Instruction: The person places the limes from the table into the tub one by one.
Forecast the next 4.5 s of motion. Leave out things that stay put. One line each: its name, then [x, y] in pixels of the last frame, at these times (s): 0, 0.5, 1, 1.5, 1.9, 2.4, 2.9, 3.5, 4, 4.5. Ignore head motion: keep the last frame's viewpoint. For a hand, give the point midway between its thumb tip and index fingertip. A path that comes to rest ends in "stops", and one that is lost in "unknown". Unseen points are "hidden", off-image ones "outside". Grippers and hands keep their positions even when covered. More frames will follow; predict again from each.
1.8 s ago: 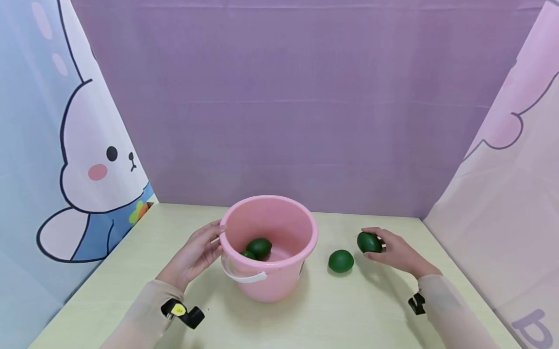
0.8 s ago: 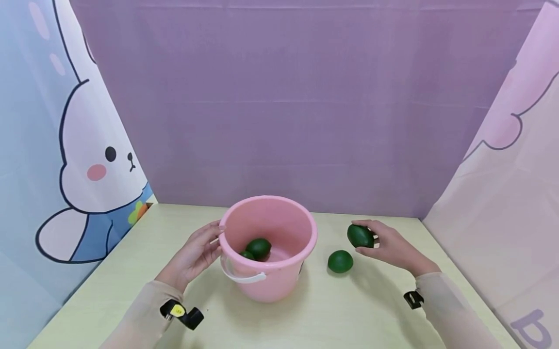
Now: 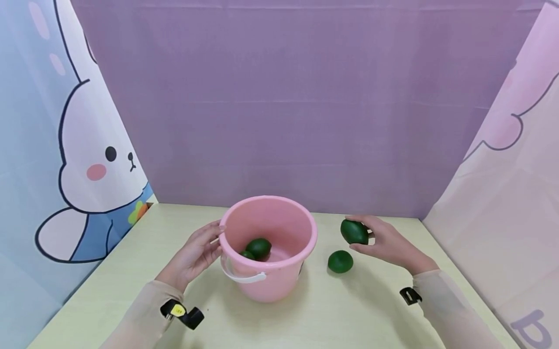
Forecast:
green lime: [355, 232] [351, 229] [347, 226] [343, 223] [340, 219] [338, 216] [333, 213] [322, 214] [311, 215] [302, 216]
right hand: [348, 233] [344, 232] [341, 228] [337, 225] [334, 222] [331, 219] [328, 217] [317, 216] [306, 217] [296, 220]

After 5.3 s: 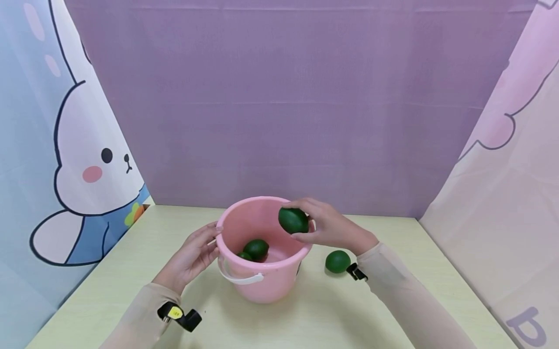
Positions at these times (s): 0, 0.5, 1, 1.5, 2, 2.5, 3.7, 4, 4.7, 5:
green lime: [293, 220] [280, 256] stops
right hand: [287, 224] [288, 224] [295, 224] [304, 224] [311, 226] [320, 227] [330, 241] [330, 245] [329, 252] [331, 253]

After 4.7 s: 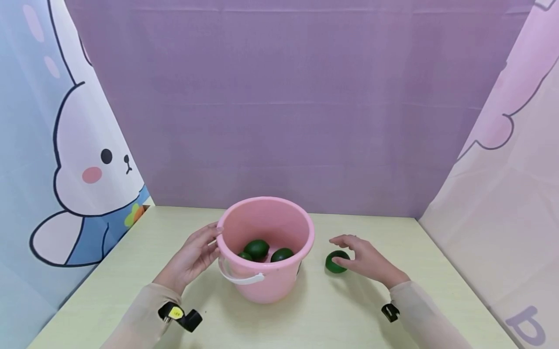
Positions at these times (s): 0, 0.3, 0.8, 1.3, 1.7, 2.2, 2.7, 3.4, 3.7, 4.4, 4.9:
green lime: [337, 262] [337, 262] [337, 262] [336, 261] [336, 260] [336, 260] [336, 260] [337, 258] [338, 255] [339, 250] [340, 245]

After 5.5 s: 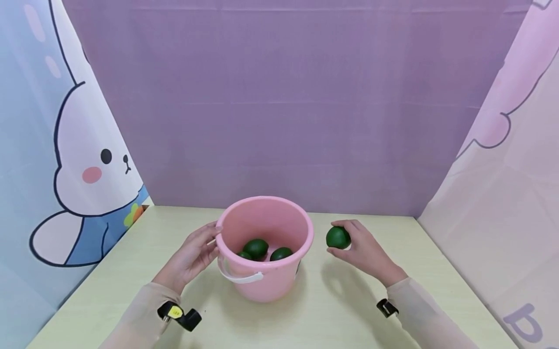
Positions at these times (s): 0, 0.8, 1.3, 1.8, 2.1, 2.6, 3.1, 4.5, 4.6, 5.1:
green lime: [338, 238] [336, 232] [336, 228] [334, 225] [334, 224] [332, 222] [331, 219] [318, 218] [316, 218] [311, 217]
right hand: [329, 238] [328, 232] [327, 230] [326, 227] [326, 226] [323, 224] [322, 221] [308, 220] [307, 220] [300, 221]

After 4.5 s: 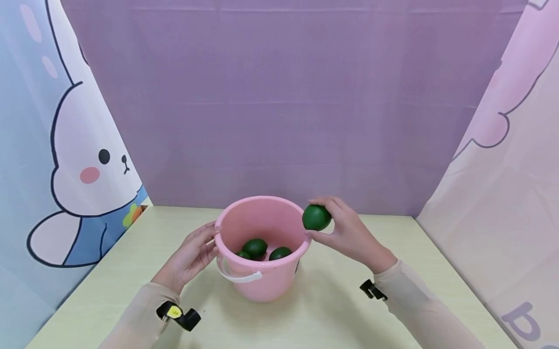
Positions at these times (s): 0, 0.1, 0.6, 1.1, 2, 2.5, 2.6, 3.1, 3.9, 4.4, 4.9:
green lime: [316, 217] [315, 217] [309, 217] [304, 217] [297, 215] [293, 217] [292, 217] [289, 218] [277, 251] stops
right hand: [307, 220] [305, 220] [299, 220] [294, 221] [288, 219] [285, 220] [284, 221] [280, 222] [286, 220] [292, 221] [300, 223]

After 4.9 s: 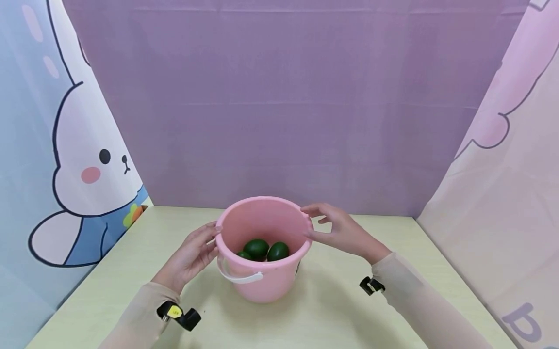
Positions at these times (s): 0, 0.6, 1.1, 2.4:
right hand: [302, 223] [312, 224] [317, 229] [323, 244]

